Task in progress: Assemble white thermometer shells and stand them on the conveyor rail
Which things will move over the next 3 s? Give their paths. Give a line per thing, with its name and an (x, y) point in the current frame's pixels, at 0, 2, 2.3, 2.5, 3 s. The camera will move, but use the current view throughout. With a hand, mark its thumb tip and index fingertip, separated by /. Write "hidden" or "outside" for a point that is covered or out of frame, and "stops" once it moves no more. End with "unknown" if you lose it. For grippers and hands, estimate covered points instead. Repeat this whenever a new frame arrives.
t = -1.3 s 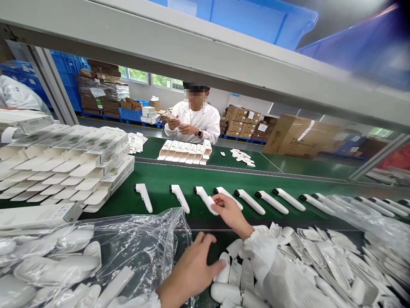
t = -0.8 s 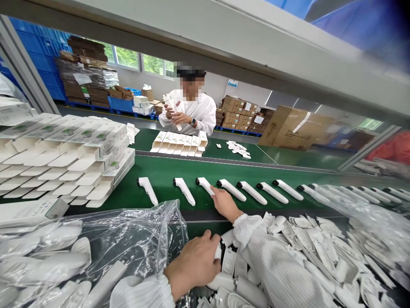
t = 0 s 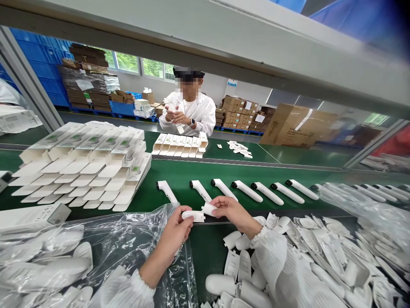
pile of white plastic covers: (238, 278) hidden hidden outside (264, 304)
white thermometer: (167, 192) (205, 191) (210, 191) (220, 190) (220, 190)
right hand: (212, 213)/(210, 208) (213, 200)/(208, 188) (217, 200)/(215, 186) (254, 251)/(247, 222) outside/(249, 305)

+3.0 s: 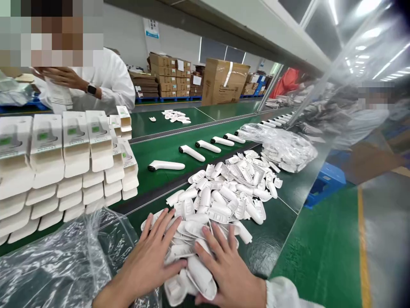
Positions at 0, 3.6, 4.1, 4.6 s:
pile of white plastic covers: (195, 240) (207, 201) (200, 221) (193, 220)
right hand: (197, 304)/(194, 244) outside/(85, 296) unknown

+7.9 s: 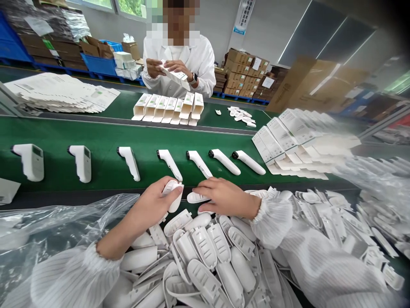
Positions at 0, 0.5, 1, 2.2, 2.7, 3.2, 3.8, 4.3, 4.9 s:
white battery cover: (197, 197) (203, 177) (223, 168) hidden hidden hidden hidden hidden hidden
white battery cover: (173, 194) (189, 191) (191, 192) (185, 181) (195, 171) (210, 167) hidden hidden hidden
white battery cover: hidden hidden hidden hidden hidden (162, 212) (191, 181) (197, 162) hidden
white battery cover: hidden hidden hidden hidden hidden hidden hidden (171, 201) (187, 171)
left hand: (185, 187)/(180, 192) (206, 188)/(206, 193) (200, 186)/(197, 175) (181, 170)/(178, 173) (178, 196)/(179, 191) (160, 214)/(166, 207) (180, 202)/(180, 182) (171, 199)/(171, 198) (138, 254)/(157, 227)
right hand: (201, 203)/(193, 192) (206, 186)/(205, 175) (228, 173)/(223, 164) (219, 167)/(216, 160) (197, 169)/(197, 162) (215, 170)/(210, 162) (189, 179)/(185, 172) (198, 166)/(196, 159) (189, 177)/(184, 168)

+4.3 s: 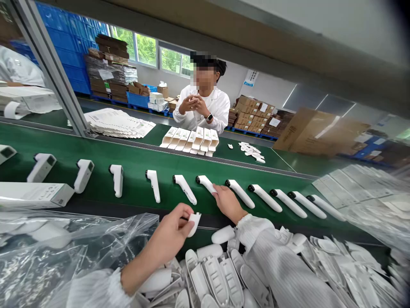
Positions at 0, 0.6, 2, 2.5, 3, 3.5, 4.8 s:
white battery cover: (193, 224) (204, 198) hidden hidden hidden hidden hidden
white battery cover: (223, 234) (223, 234) (223, 234) (222, 237) (216, 240) (199, 209) hidden
white battery cover: hidden hidden (162, 263) (161, 242) (171, 239) (175, 228) (189, 219)
left hand: (194, 222)/(193, 221) (160, 273)/(177, 249) (149, 271)/(158, 256) (163, 243)/(166, 239) (188, 235)/(190, 231) (183, 228)/(183, 215) (184, 223)/(186, 216)
right hand: (215, 194)/(213, 186) (206, 204)/(202, 194) (200, 198)/(199, 188) (220, 236)/(216, 229) (211, 250)/(205, 240) (196, 207)/(197, 198) (189, 221)/(186, 211)

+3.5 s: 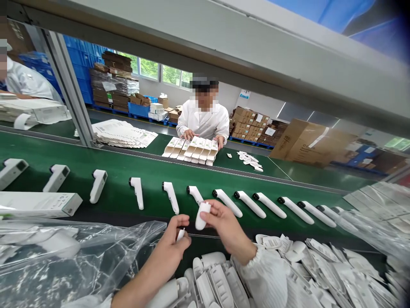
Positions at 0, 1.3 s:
white battery cover: (181, 234) (195, 224)
right hand: (201, 213)/(201, 205) (194, 226)/(191, 217)

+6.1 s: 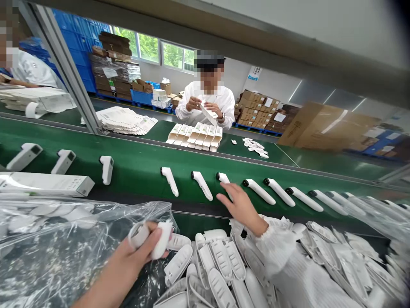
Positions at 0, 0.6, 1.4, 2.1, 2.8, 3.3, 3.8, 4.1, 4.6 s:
white battery cover: (138, 235) (155, 230) (174, 225) (175, 221) (170, 219) (173, 218) (176, 221) (172, 231) (176, 224)
white battery cover: (161, 240) (166, 262) (189, 219) (206, 210) (233, 188) (239, 191) hidden hidden hidden
white thermometer: (170, 181) (170, 181) (170, 181) (170, 181) (224, 184) (231, 186) (229, 184) (225, 190) (225, 190)
left hand: (162, 233)/(161, 239) (148, 251)/(175, 243) (186, 222)/(182, 226) (188, 221)/(187, 221) (171, 216)/(178, 211) (167, 211)/(175, 206) (176, 214)/(183, 213) (181, 230)/(184, 222) (181, 226)/(178, 226)
right hand: (217, 195)/(217, 185) (219, 192)/(214, 184) (229, 189)/(226, 181) (203, 214)/(199, 212) (238, 193)/(229, 186) (240, 191)/(235, 186) (229, 192)/(224, 183) (170, 226)/(161, 218) (179, 232)/(179, 232)

